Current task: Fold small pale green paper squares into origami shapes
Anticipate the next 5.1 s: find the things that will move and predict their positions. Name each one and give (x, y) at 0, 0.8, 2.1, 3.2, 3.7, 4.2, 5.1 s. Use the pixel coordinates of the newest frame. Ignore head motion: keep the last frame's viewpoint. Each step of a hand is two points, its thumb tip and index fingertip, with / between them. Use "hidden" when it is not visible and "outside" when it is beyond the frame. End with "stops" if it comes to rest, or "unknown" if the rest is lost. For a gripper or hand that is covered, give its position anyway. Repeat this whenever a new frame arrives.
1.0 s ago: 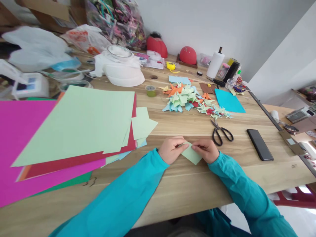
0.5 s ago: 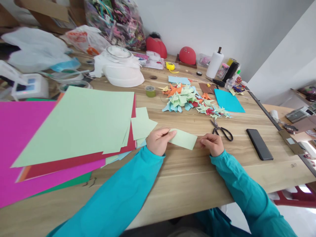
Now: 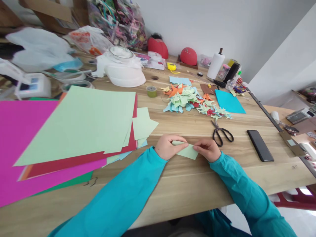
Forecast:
small pale green folded paper: (187, 150) (194, 143) (188, 140) (193, 144) (196, 141) (194, 143) (193, 150)
left hand: (189, 145)/(188, 145) (180, 135)/(179, 141) (192, 146)/(191, 137) (189, 143)/(190, 139) (189, 145)/(193, 140) (190, 144)/(188, 144) (191, 145)/(193, 145)
right hand: (193, 148)/(193, 150) (203, 137)/(203, 139) (195, 147)/(193, 140) (196, 144)/(193, 140) (198, 143)/(194, 140) (198, 142)/(195, 139) (194, 145)/(194, 144)

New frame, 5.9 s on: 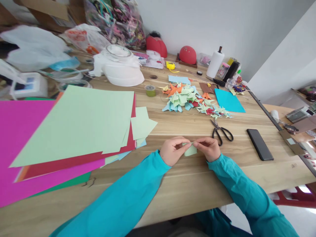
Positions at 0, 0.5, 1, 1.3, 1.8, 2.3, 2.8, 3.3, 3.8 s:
right hand: (194, 145)/(194, 143) (193, 146)/(193, 145) (192, 147)/(193, 145) (192, 147)/(193, 144) (192, 148)/(194, 146) (191, 150)/(192, 147) (191, 150)/(192, 148) (191, 150)/(189, 151) (193, 149)/(191, 152)

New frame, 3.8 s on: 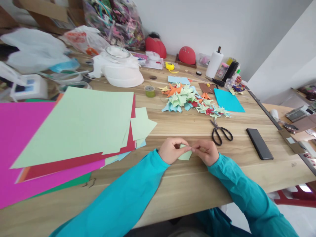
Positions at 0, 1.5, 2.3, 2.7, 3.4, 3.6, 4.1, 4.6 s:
left hand: (193, 148)/(189, 148) (191, 145)/(191, 147) (191, 147)/(191, 150) (191, 149)/(191, 152) (190, 147)/(184, 151) (190, 148)/(184, 151) (190, 144)/(182, 152) (192, 146)/(188, 151)

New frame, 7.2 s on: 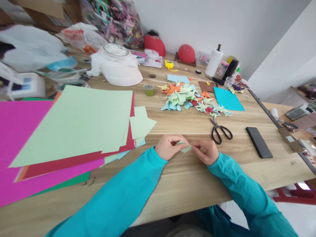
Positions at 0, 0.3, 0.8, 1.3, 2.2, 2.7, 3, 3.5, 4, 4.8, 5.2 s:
small pale green folded paper: (184, 146) (186, 146) (187, 145) (183, 147) (186, 150) (186, 145) (189, 158) (192, 161) (194, 155) (193, 148) (189, 153)
left hand: (191, 145)/(189, 147) (189, 145)/(190, 146) (190, 146)/(190, 145) (191, 147)/(192, 149) (190, 146)/(186, 147) (186, 141)/(187, 141) (191, 150)/(189, 153) (192, 152)/(186, 159) (190, 150)/(189, 157) (191, 146)/(189, 151) (190, 146)/(189, 153)
right hand: (193, 149)/(190, 150) (192, 151)/(189, 148) (192, 148)/(191, 149) (192, 150)/(190, 152) (193, 149)/(193, 152) (195, 145)/(196, 147) (190, 148)/(193, 152) (190, 149)/(195, 156) (195, 142)/(198, 149) (195, 142)/(196, 144) (191, 149)/(191, 151)

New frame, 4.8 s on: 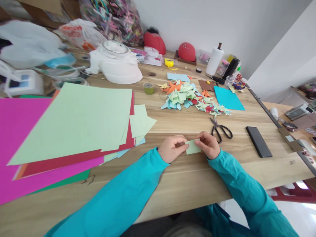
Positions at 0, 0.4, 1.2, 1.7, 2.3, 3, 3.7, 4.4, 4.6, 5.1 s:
small pale green folded paper: (193, 147) (189, 152) (186, 152) (185, 147) (189, 157) (201, 143) (186, 151) (183, 144) (182, 142) (187, 143)
left hand: (191, 145)/(189, 149) (190, 145)/(189, 151) (188, 140)/(185, 147) (186, 137)/(185, 145) (190, 148)/(187, 156) (184, 143)/(182, 150) (190, 143)/(190, 148) (184, 134)/(184, 140) (182, 132)/(182, 138) (188, 137)/(190, 138)
right hand: (195, 141)/(196, 143) (191, 148)/(191, 150) (194, 148)/(196, 152) (193, 142)/(193, 148) (191, 148)/(192, 153) (205, 133)/(206, 139) (192, 147)/(191, 150) (194, 145)/(193, 147) (194, 144)/(192, 143) (191, 145)/(192, 147)

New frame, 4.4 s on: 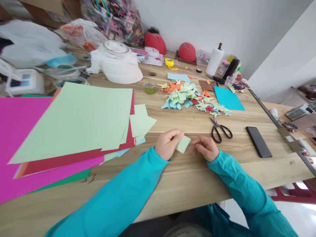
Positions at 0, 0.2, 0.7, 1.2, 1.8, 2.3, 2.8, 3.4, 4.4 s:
small pale green folded paper: (183, 144) (182, 142) (187, 143) (191, 142) (192, 142) (193, 143) (197, 139) (191, 144) (190, 142)
left hand: (185, 134)/(184, 140) (183, 132)/(182, 137) (188, 137)/(190, 138) (190, 141)/(190, 143) (189, 141)/(191, 140) (188, 142)/(190, 144) (182, 139)/(187, 141) (188, 140)/(190, 140) (188, 142)/(190, 144)
right hand: (194, 145)/(193, 146) (194, 144)/(192, 143) (191, 145)/(192, 146) (195, 140)/(193, 140) (195, 140)/(193, 141) (196, 139)/(195, 141) (200, 134)/(199, 137) (194, 141)/(192, 141) (194, 143)/(190, 142)

